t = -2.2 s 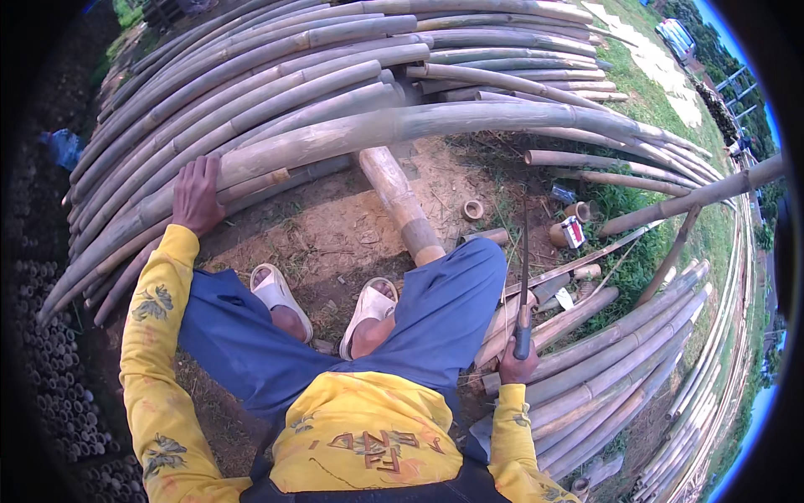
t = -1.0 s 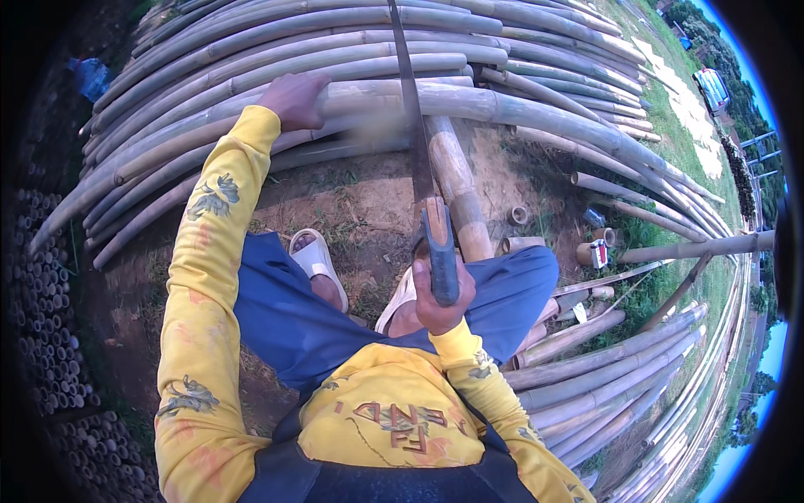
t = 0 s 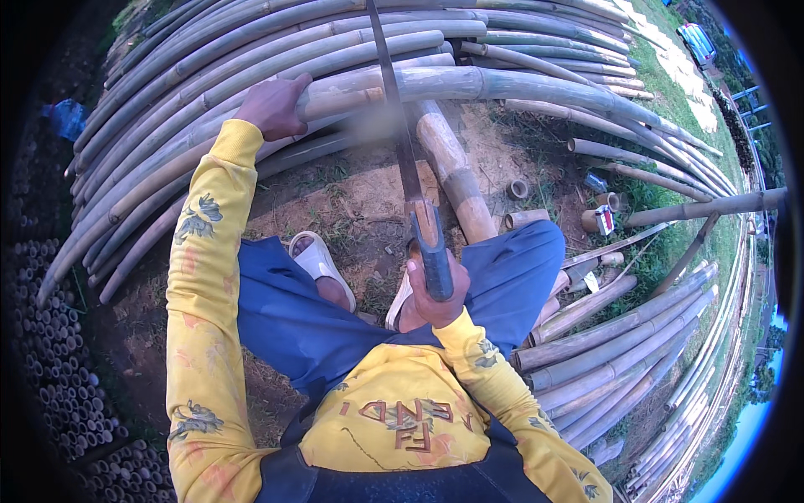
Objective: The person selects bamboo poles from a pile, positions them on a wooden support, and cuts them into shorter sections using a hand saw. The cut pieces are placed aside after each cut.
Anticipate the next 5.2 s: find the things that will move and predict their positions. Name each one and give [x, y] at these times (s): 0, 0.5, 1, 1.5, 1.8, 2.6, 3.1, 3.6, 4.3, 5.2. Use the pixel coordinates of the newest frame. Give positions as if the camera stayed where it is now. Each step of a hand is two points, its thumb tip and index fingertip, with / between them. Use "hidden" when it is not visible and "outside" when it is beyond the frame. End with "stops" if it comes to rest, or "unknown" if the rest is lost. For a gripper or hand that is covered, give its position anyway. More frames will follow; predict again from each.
hand saw: [408, 170] [436, 167] [546, 152] [552, 323] [544, 273] hidden hidden hidden hidden hidden
long thick bamboo pole: [371, 87] [382, 95] [394, 103] [399, 109] stops
thin split bamboo stick: [170, 172] [170, 172] [170, 172] [250, 154] [209, 201] [120, 336] [91, 361] [67, 339] [59, 309] [136, 176]
left hand: [299, 123]/[304, 82] [316, 128]/[322, 98] [312, 131]/[332, 92] [285, 137]/[289, 100] [292, 175]/[283, 142] [318, 216]/[308, 212] [298, 205]/[285, 195] [273, 163]/[234, 158] [278, 126]/[240, 123] [317, 127]/[293, 104]
right hand: [411, 264]/[421, 256] [442, 261]/[449, 261] [536, 255]/[536, 261] [532, 352]/[541, 352] [515, 318]/[523, 311] [349, 221]/[338, 196] [333, 210]/[309, 186] [323, 151]/[292, 127] [332, 107]/[297, 85] [349, 103]/[335, 85]

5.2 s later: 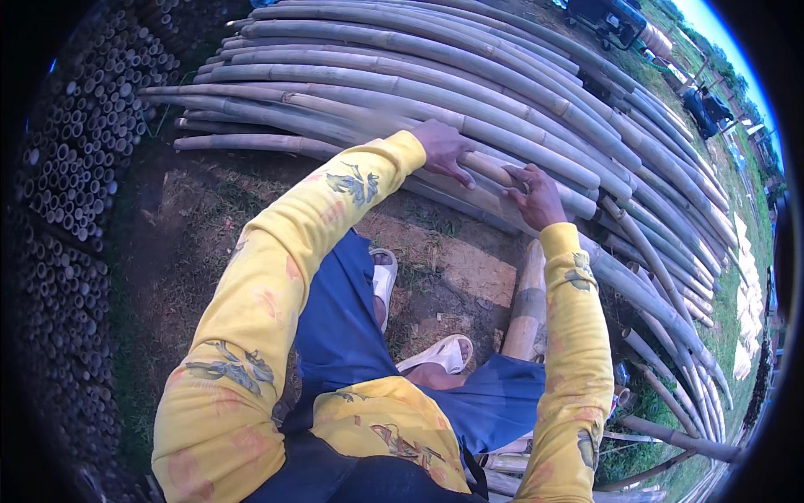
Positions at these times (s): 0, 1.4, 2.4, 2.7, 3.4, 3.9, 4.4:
hand saw: hidden [561, 414] [555, 451] [579, 351] [570, 325] [557, 319] [527, 288]
thin split bamboo stick: [352, 113] [379, 137] [390, 133] [372, 135] stops
left hand: [474, 189]/[465, 153] [440, 191]/[452, 155] [441, 191]/[448, 159] [445, 195]/[447, 166] stops
right hand: [508, 191]/[508, 168] [567, 415]/[580, 412] [489, 473]/[494, 476] [504, 418]/[510, 423] [512, 393]/[509, 392] [505, 378]/[516, 379] [485, 353]/[493, 354]

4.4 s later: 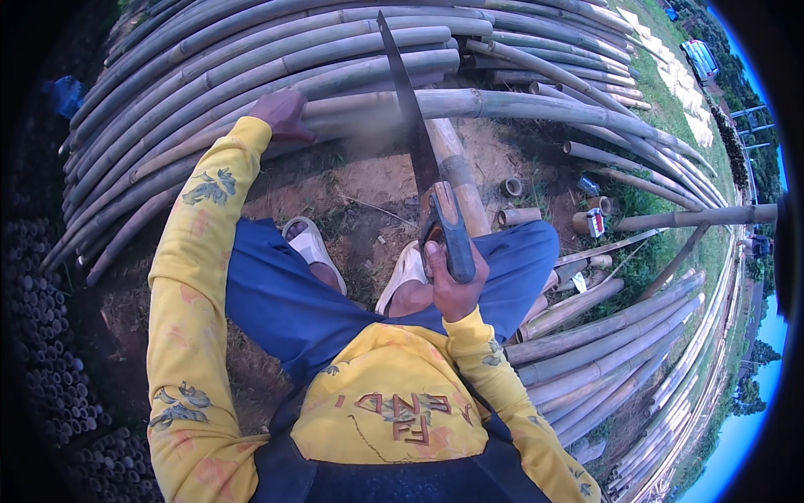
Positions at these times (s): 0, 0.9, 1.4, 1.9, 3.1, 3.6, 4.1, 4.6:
hand saw: [425, 161] [408, 150] [410, 136] [412, 168] [404, 129] [413, 167] [414, 131] [412, 121]
long thick bamboo pole: [402, 106] [402, 106] [402, 106] [402, 106] [379, 118] [384, 111] [392, 108] [392, 101]
thin split bamboo stick: [201, 142] [200, 144] [203, 141] [199, 148] [146, 248] stops
left hand: [310, 136]/[292, 114] [315, 138]/[297, 115] [314, 137]/[296, 114] [312, 140]/[295, 117] [335, 141]/[322, 103] [329, 133]/[317, 109] [328, 129]/[320, 104] [331, 126]/[319, 104]
right hand: [429, 246]/[438, 243] [408, 236]/[417, 239] [405, 227]/[414, 231] [419, 268]/[425, 264] [402, 204]/[415, 202] [422, 264]/[427, 253] [417, 230]/[421, 223] [412, 223]/[418, 216]

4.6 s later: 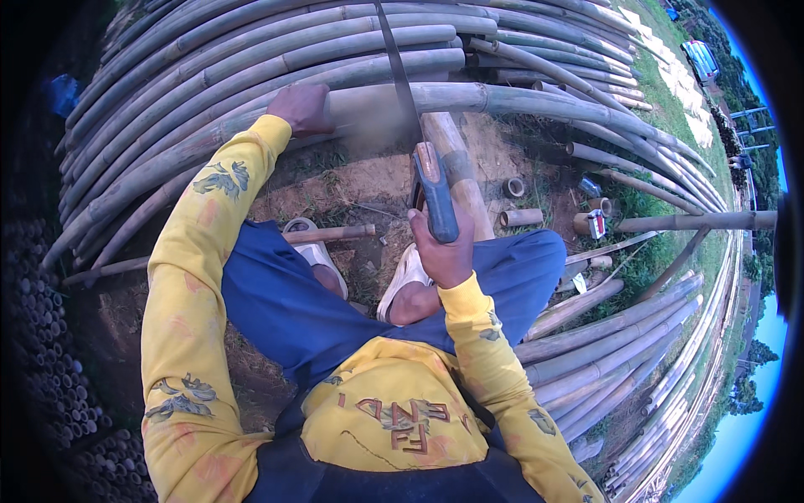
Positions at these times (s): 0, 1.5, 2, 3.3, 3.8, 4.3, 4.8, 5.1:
hand saw: [412, 123] [423, 201] [426, 196] [413, 139] [410, 121] [407, 132] [418, 169] [418, 156]
right hand: [413, 228]/[419, 221] [434, 297]/[439, 292] [437, 290]/[440, 274] [421, 239]/[424, 230] [416, 227]/[426, 227] [416, 240]/[425, 237] [428, 265]/[436, 255] [435, 255]/[440, 245]

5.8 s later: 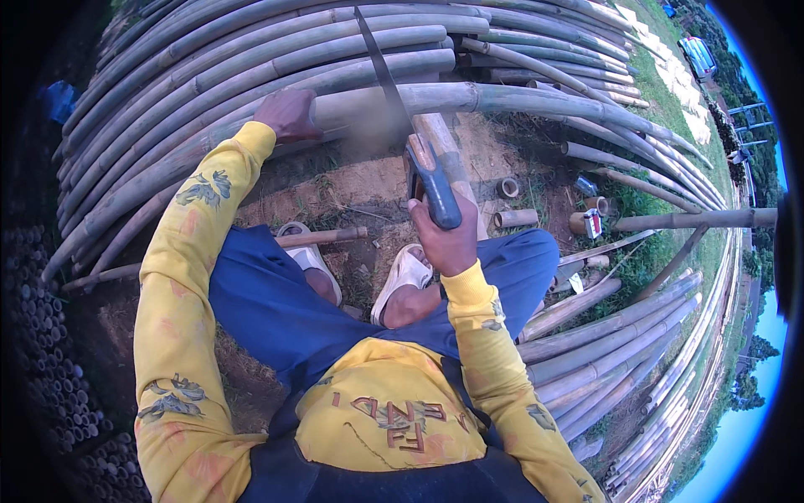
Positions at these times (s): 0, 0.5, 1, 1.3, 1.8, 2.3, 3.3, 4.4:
hand saw: [402, 119] [408, 183] [420, 211] [407, 181] [419, 218] [413, 192] [399, 131] [416, 215]
right hand: [414, 226]/[420, 220] [424, 280]/[429, 260] [431, 301]/[434, 280] [422, 280]/[427, 262] [432, 309]/[437, 289] [423, 281]/[428, 266] [405, 222]/[415, 221] [432, 306]/[435, 289]

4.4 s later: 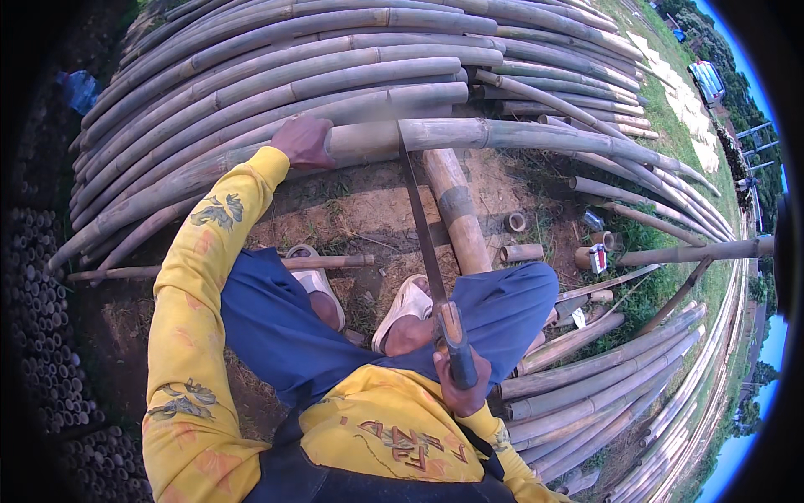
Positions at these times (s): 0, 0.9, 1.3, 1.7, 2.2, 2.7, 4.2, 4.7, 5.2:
hand saw: [427, 249] [428, 241] [430, 250] [428, 247] [432, 258] [428, 252] [421, 203] [418, 184] [419, 166]
right hand: [435, 339]/[440, 322] [441, 328]/[444, 310] [440, 340]/[446, 324] [434, 337]/[442, 316] [438, 345]/[445, 339] [439, 336]/[445, 325] [423, 282]/[434, 279] [421, 264]/[430, 267] [419, 252]/[428, 256]

